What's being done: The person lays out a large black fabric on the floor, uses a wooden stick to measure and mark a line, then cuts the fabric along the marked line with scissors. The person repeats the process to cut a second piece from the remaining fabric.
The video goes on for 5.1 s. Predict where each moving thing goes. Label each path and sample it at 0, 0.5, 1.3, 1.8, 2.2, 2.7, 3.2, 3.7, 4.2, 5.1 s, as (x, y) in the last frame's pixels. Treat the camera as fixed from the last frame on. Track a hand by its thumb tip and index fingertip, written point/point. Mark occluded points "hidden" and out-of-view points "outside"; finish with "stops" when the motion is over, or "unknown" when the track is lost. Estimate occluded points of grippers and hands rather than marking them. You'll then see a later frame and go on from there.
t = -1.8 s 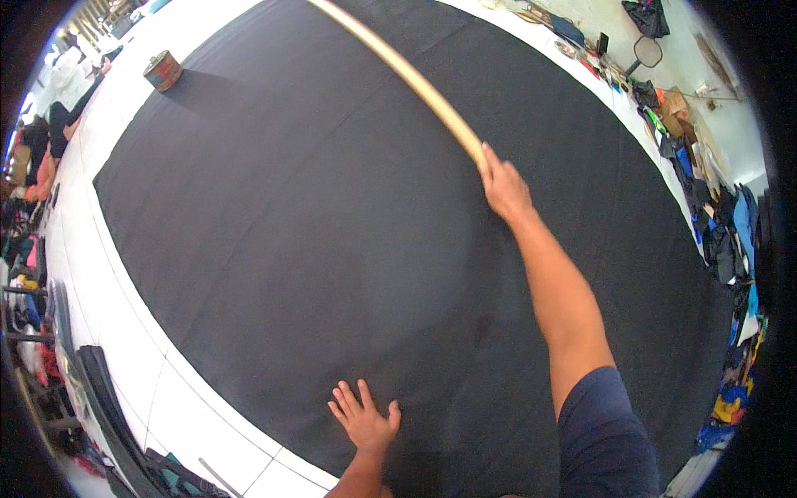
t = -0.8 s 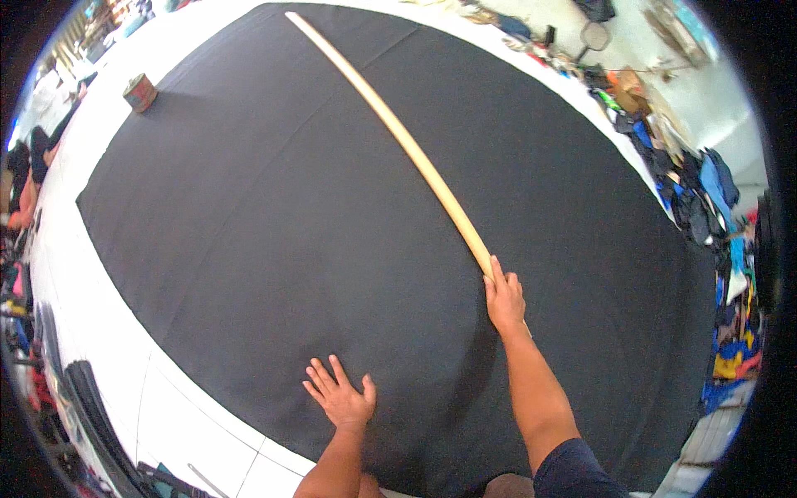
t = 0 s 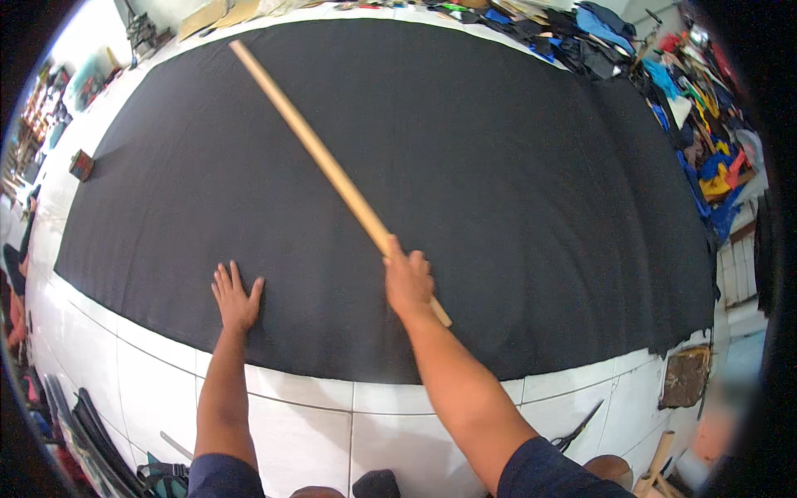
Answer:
long wooden stick: (334, 172) (594, 219) (291, 207) (293, 327) (318, 399) (257, 435) stops
right hand: (390, 264)/(397, 241) (563, 340)/(575, 326) (422, 246)/(419, 221) (420, 327)/(413, 308) (438, 402)/(433, 384) (513, 352)/(526, 331) (527, 350)/(538, 329) (502, 371)/(507, 361) (507, 371)/(511, 357) (540, 328)/(545, 307)

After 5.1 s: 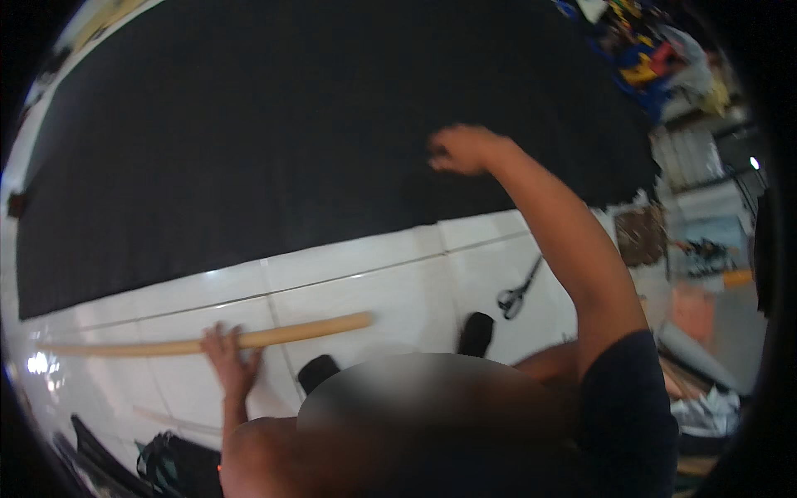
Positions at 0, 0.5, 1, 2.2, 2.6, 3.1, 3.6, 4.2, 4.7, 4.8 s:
black tailor's scissors: (523, 286) (523, 286) (528, 285) (470, 262) (464, 253) (452, 252) (452, 239) (450, 214) (448, 200) (445, 190)
left hand: (256, 351)/(237, 328) (172, 308)/(171, 281) (395, 244)/(394, 214) (421, 234)/(421, 232) (423, 233)/(421, 226) (420, 233)/(422, 230) (423, 233)/(422, 230) (417, 242)/(421, 229) (416, 254)/(418, 232) (416, 251)/(417, 230)
right hand: (435, 165)/(437, 148) (465, 192)/(467, 188) (484, 314)/(495, 308) (464, 310)/(465, 321) (449, 292)/(448, 306) (435, 295)/(438, 307) (434, 284)/(439, 294) (428, 259)/(434, 274) (426, 241)/(426, 263) (423, 228)/(423, 252)

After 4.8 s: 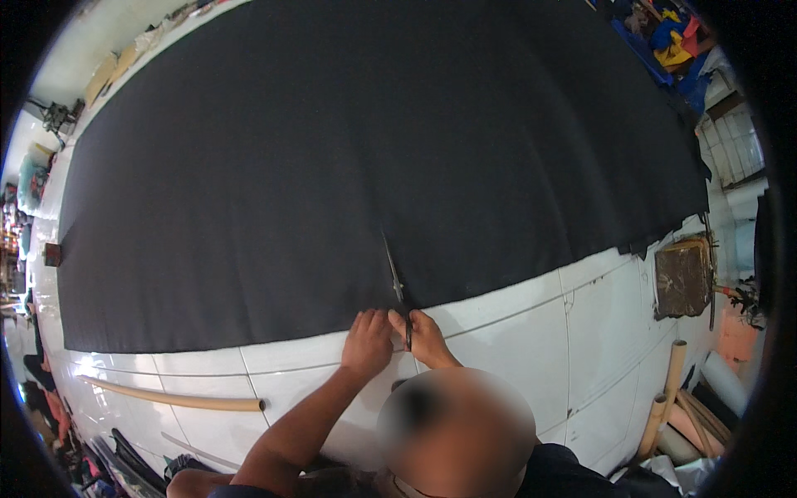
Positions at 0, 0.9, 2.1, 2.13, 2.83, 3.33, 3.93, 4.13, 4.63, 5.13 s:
black tailor's scissors: (397, 286) (390, 253) (372, 177) (372, 176) (358, 131) (352, 102) (356, 104) (353, 106) (351, 97) (344, 63)
left hand: (388, 335)/(390, 312) (389, 340)/(393, 316) (401, 351)/(408, 319) (401, 351)/(407, 319) (400, 350)/(406, 319) (403, 349)/(404, 314) (369, 171)/(346, 146) (365, 173)/(344, 153) (369, 192)/(349, 172) (370, 201)/(352, 183)
right hand: (391, 314)/(402, 330) (381, 274)/(394, 295) (364, 193)/(379, 218) (363, 192)/(379, 217) (347, 137)/(359, 163) (338, 112)/(350, 132) (343, 112)/(353, 133) (342, 116)/(352, 138) (338, 106)/(349, 128) (333, 69)/(346, 87)

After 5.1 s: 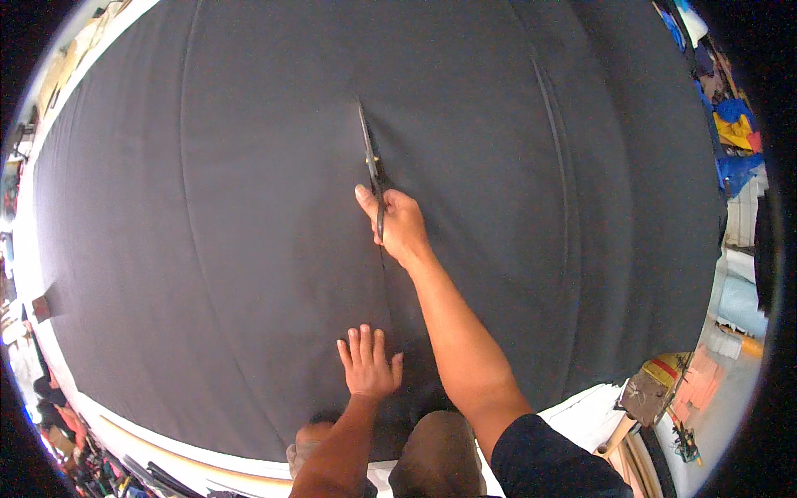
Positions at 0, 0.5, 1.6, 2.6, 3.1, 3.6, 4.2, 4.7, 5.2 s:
black tailor's scissors: (372, 163) (357, 85) (354, 60) outside outside outside outside outside outside
left hand: (397, 355)/(376, 332) (400, 355)/(379, 333) (320, 100)/(290, 79) (324, 120)/(293, 97) (332, 131)/(298, 108) (333, 129)/(300, 106) (334, 129)/(301, 109) (333, 131)/(301, 110) (339, 128)/(306, 106)
right hand: (353, 183)/(374, 213) (337, 100)/(359, 129) (337, 64)/(355, 95) outside/(332, 3) outside outside outside outside outside

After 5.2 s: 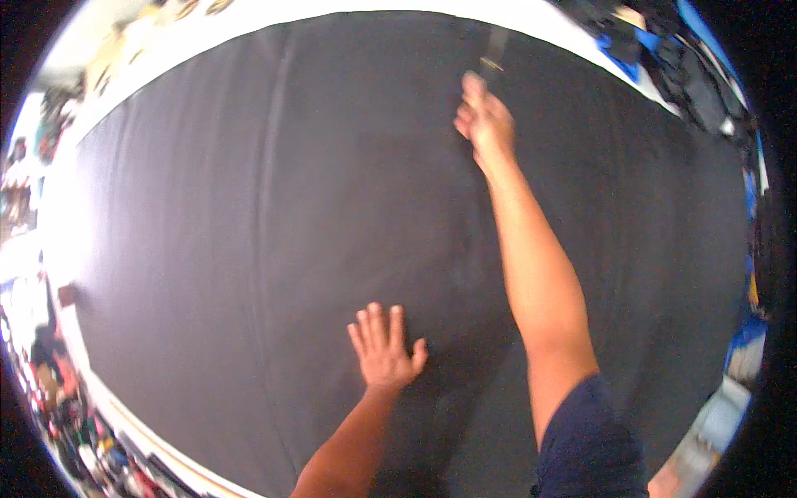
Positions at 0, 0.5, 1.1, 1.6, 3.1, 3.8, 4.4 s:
black tailor's scissors: (491, 65) (512, 446) (513, 453) outside outside stops
large black fabric sheet: (486, 255) (486, 255) (486, 255) (486, 255) (576, 460) hidden hidden
left hand: (425, 341)/(400, 308) (424, 327)/(398, 294) (366, 463)/(363, 442) outside outside outside unknown
right hand: (475, 89)/(471, 109) (491, 447)/(520, 447) (488, 441)/(513, 440) outside outside unknown

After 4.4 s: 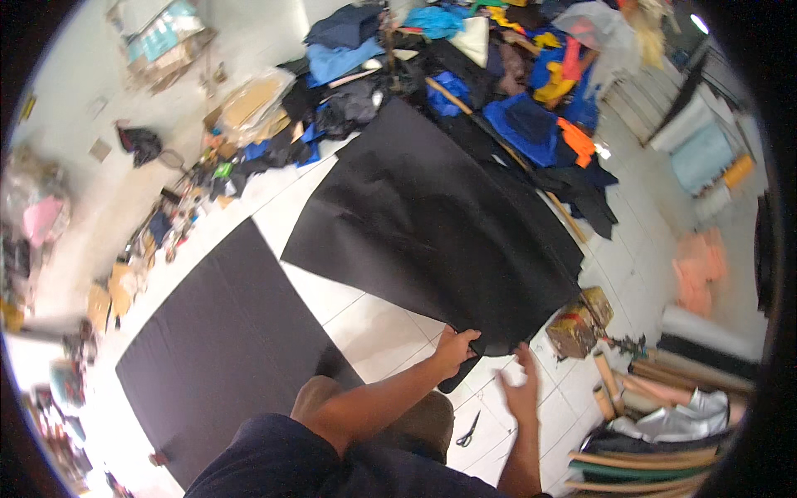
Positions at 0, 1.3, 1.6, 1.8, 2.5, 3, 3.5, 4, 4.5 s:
large black fabric sheet: (430, 224) (285, 392) (234, 401) (189, 414) (154, 429) (152, 447) (133, 455) (145, 468) (145, 468)
left hand: (474, 332)/(467, 321) (151, 363)/(164, 362) (140, 376)/(152, 375) (134, 399)/(144, 398) (119, 426)/(125, 430) (107, 411)/(112, 408) (98, 420)/(103, 418) (110, 447)/(111, 446) (109, 470)/(109, 467)
right hand: (503, 374)/(525, 349) outside outside outside outside outside outside outside (118, 486)/(122, 487)

